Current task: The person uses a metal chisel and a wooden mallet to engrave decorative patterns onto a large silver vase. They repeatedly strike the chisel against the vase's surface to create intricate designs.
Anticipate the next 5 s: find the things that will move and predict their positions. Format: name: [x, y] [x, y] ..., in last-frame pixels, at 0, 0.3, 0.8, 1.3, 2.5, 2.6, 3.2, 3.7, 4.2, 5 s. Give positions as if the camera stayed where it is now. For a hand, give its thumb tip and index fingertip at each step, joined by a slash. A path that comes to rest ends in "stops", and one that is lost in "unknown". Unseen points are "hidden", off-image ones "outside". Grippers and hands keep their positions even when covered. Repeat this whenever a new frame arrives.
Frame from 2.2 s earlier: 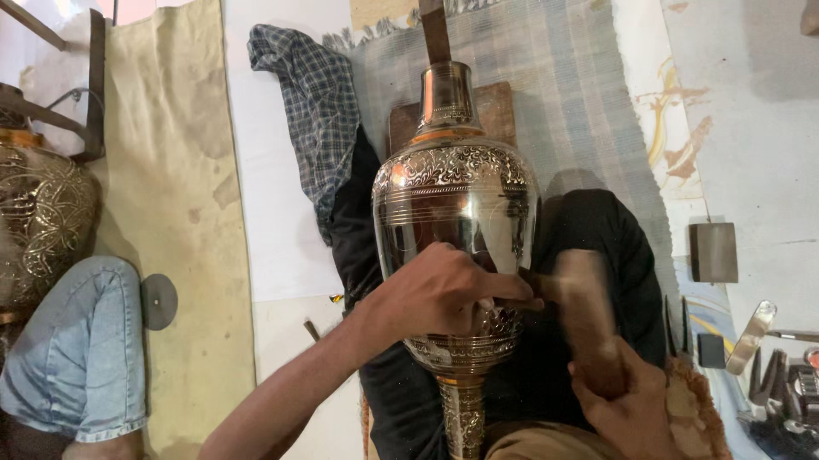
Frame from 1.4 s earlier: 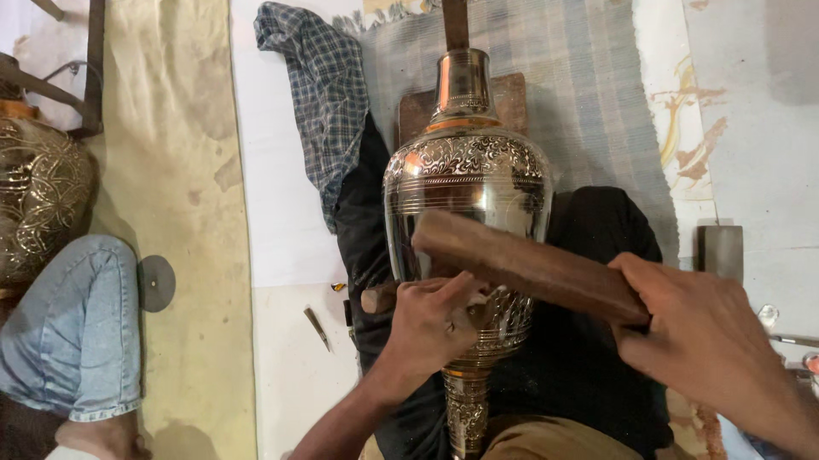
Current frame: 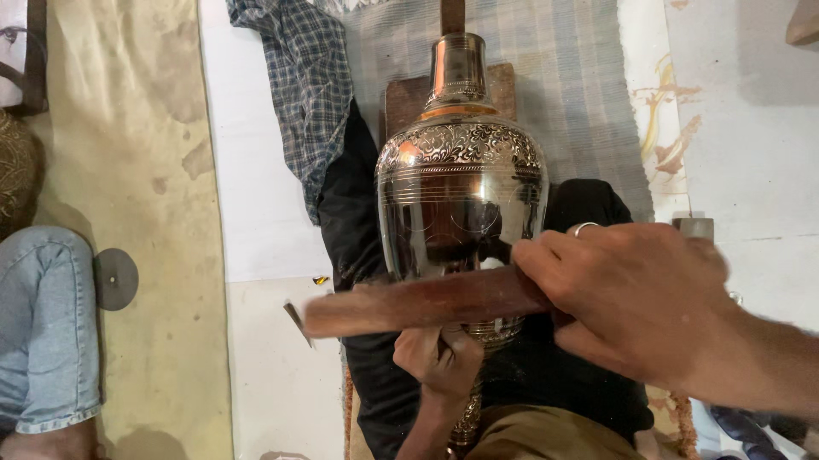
wooden mallet stick: [448, 302] [427, 272] [540, 284] [625, 369] [562, 279] [547, 284] [449, 303] [426, 281] [419, 282] [443, 266]
small metal chisel: hidden hidden hidden [522, 335] [483, 297] hidden hidden hidden hidden hidden
left hand: [441, 319]/[448, 292] [439, 313]/[451, 287] [463, 310]/[508, 289] [489, 328]/[536, 326] [445, 317]/[480, 288] [441, 308]/[466, 290] [432, 319]/[436, 315] [433, 307]/[428, 296] [436, 304]/[430, 292] [445, 310]/[457, 295]
right hand: [560, 318]/[545, 269] [559, 311]/[553, 270] [587, 337]/[596, 317] [560, 381]/[577, 369] [600, 346]/[602, 312] [607, 343]/[604, 309] [570, 321]/[566, 284] [544, 322]/[525, 279] [549, 316]/[517, 257] [588, 323]/[572, 277]

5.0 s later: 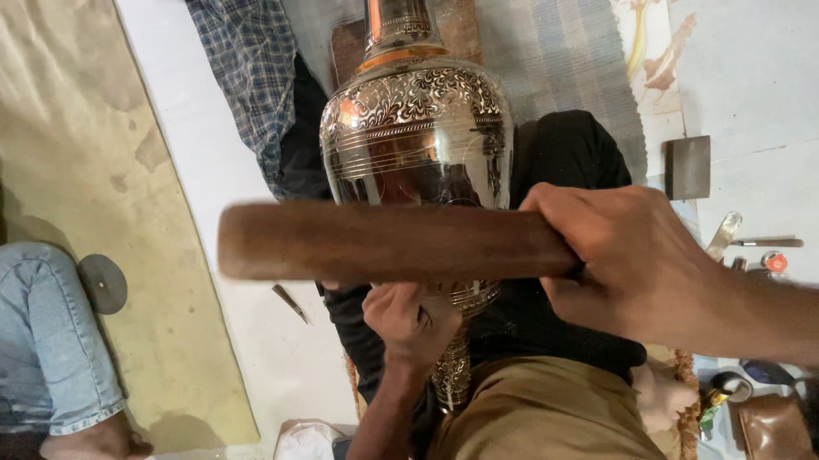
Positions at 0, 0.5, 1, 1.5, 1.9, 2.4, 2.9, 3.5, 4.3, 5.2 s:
wooden mallet stick: [409, 243] [510, 253] [542, 286] [558, 282] [572, 300] [537, 267] [586, 256] [652, 304] [495, 233] [394, 270]
small metal chisel: hidden hidden hidden [503, 274] [498, 285] [485, 276] [470, 266] [490, 289] hidden hidden
left hand: [420, 286]/[431, 269] [443, 298]/[469, 265] [449, 292]/[502, 283] [449, 259]/[521, 257] [450, 256]/[517, 269] [447, 290]/[460, 273] [427, 289]/[469, 248] [440, 276]/[504, 279] [416, 283]/[430, 277] [403, 287]/[392, 265]
right hand: [569, 284]/[549, 237] [574, 303]/[580, 269] [560, 338]/[575, 312] [546, 327]/[563, 315] [561, 336]/[577, 316] [601, 327]/[607, 291] [551, 339]/[568, 316] [588, 332]/[604, 311] [608, 288]/[590, 235] [539, 283]/[520, 245]

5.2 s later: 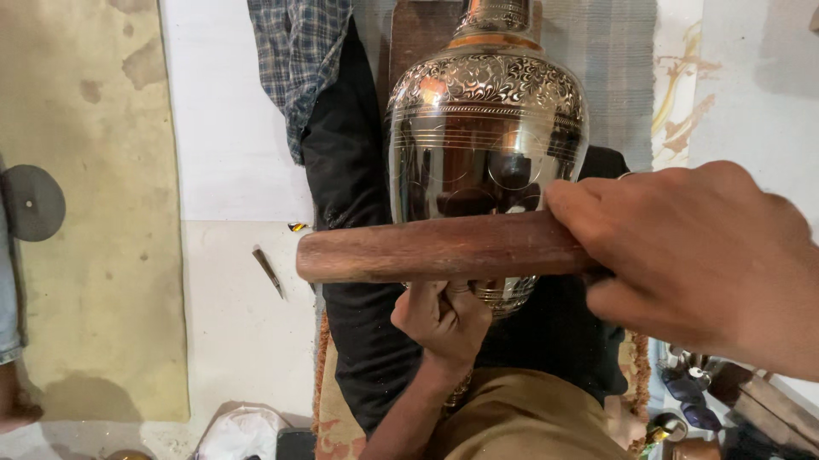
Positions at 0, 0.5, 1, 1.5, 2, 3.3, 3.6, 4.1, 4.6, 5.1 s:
wooden mallet stick: [461, 247] [389, 272] [474, 256] [581, 266] [662, 275] [656, 283] [547, 243] [485, 233] [521, 249] [581, 249]
small metal chisel: hidden hidden hidden [525, 238] [546, 252] [541, 272] hidden hidden hidden [533, 259]
left hand: [446, 269]/[445, 243] [447, 278]/[452, 262] [445, 262]/[464, 251] [478, 257]/[527, 220] [480, 256]/[556, 234] [489, 261]/[554, 258] [466, 282]/[490, 252] [448, 263]/[467, 244] [469, 274]/[498, 242] [483, 278]/[524, 250]
right hand: [624, 280]/[613, 241] [584, 290]/[582, 239] [627, 290]/[620, 250] [532, 336]/[542, 322] [586, 332]/[600, 321] [583, 321]/[598, 314] [614, 313]/[616, 275] [616, 290]/[597, 266] [633, 310]/[626, 259] [612, 327]/[626, 297]

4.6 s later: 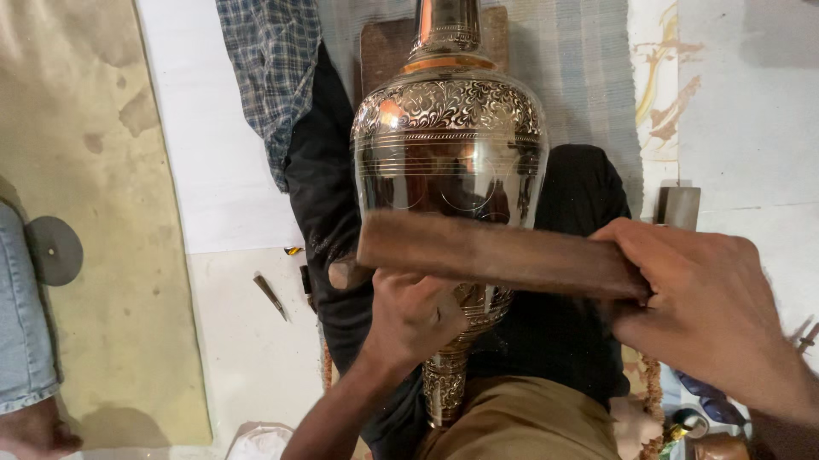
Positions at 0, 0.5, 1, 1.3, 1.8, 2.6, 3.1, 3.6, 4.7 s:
wooden mallet stick: [505, 256] [568, 251] [563, 287] [573, 276] [601, 312] [526, 246] [463, 246] [569, 239] [584, 187]
small metal chisel: hidden [508, 269] [497, 242] [530, 269] [529, 283] hidden hidden hidden [474, 239]
left hand: [451, 286]/[474, 253] [462, 291]/[497, 261] [475, 258]/[523, 228] [461, 264]/[547, 255] [478, 254]/[546, 274] [442, 265]/[459, 249] [430, 279]/[431, 253] [456, 260]/[508, 234] [439, 266]/[456, 231]
right hand: [623, 311]/[611, 259] [605, 329]/[618, 297] [528, 345]/[541, 326] [534, 332]/[547, 318] [552, 327]/[563, 321] [668, 304]/[644, 259] [633, 293]/[616, 257] [614, 313]/[626, 292] [661, 280]/[654, 239]

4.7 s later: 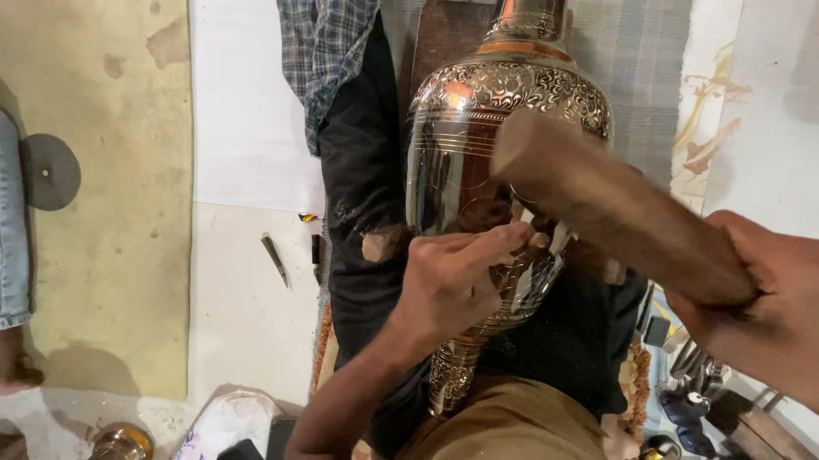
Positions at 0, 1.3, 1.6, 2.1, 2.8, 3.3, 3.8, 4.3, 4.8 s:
wooden mallet stick: [621, 211] [605, 259] [732, 303] [655, 303] [714, 222] [539, 232] [516, 243] [550, 220] [704, 319]
small metal chisel: [525, 240] hidden [562, 281] [512, 233] [541, 257] [523, 260] [507, 262] [491, 265] [557, 289]
left hand: [479, 262]/[510, 229] [493, 265]/[532, 248] [505, 267]/[586, 265] [514, 254]/[541, 215] [486, 264]/[536, 235] [466, 260]/[490, 238] [464, 264]/[473, 261] [475, 267]/[496, 247] [498, 285]/[562, 275]
right hand: [682, 313]/[682, 273] [656, 334]/[668, 308] [625, 345]/[645, 341] [572, 351]/[589, 345] [647, 301]/[658, 285] [685, 305]/[656, 258] [666, 295]/[641, 251] [668, 312]/[648, 260] [626, 331]/[645, 326]

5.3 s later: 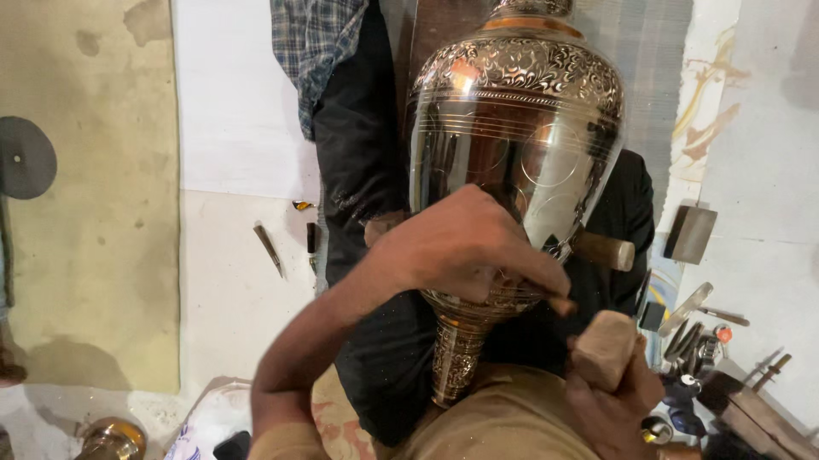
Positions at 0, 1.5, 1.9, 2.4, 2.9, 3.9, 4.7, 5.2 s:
wooden mallet stick: [604, 351] [484, 230] [436, 254] [505, 214] [573, 292] [531, 238] [692, 203] [570, 304]
small metal chisel: [543, 295] hidden hidden hidden hidden [465, 271] [458, 269] [540, 296]
left hand: [497, 276]/[558, 287] [464, 261]/[461, 251] [448, 277]/[462, 267] [463, 283]/[478, 266] [482, 287]/[507, 278] [446, 274]/[455, 254] [469, 278]/[454, 254] [471, 264]/[549, 270]
right hand: [581, 352]/[610, 335] [661, 291]/[639, 247] [619, 292]/[598, 234] [620, 295]/[610, 247] [621, 345]/[630, 309] [559, 299]/[575, 265] [564, 301]/[577, 293] [535, 355]/[550, 342]

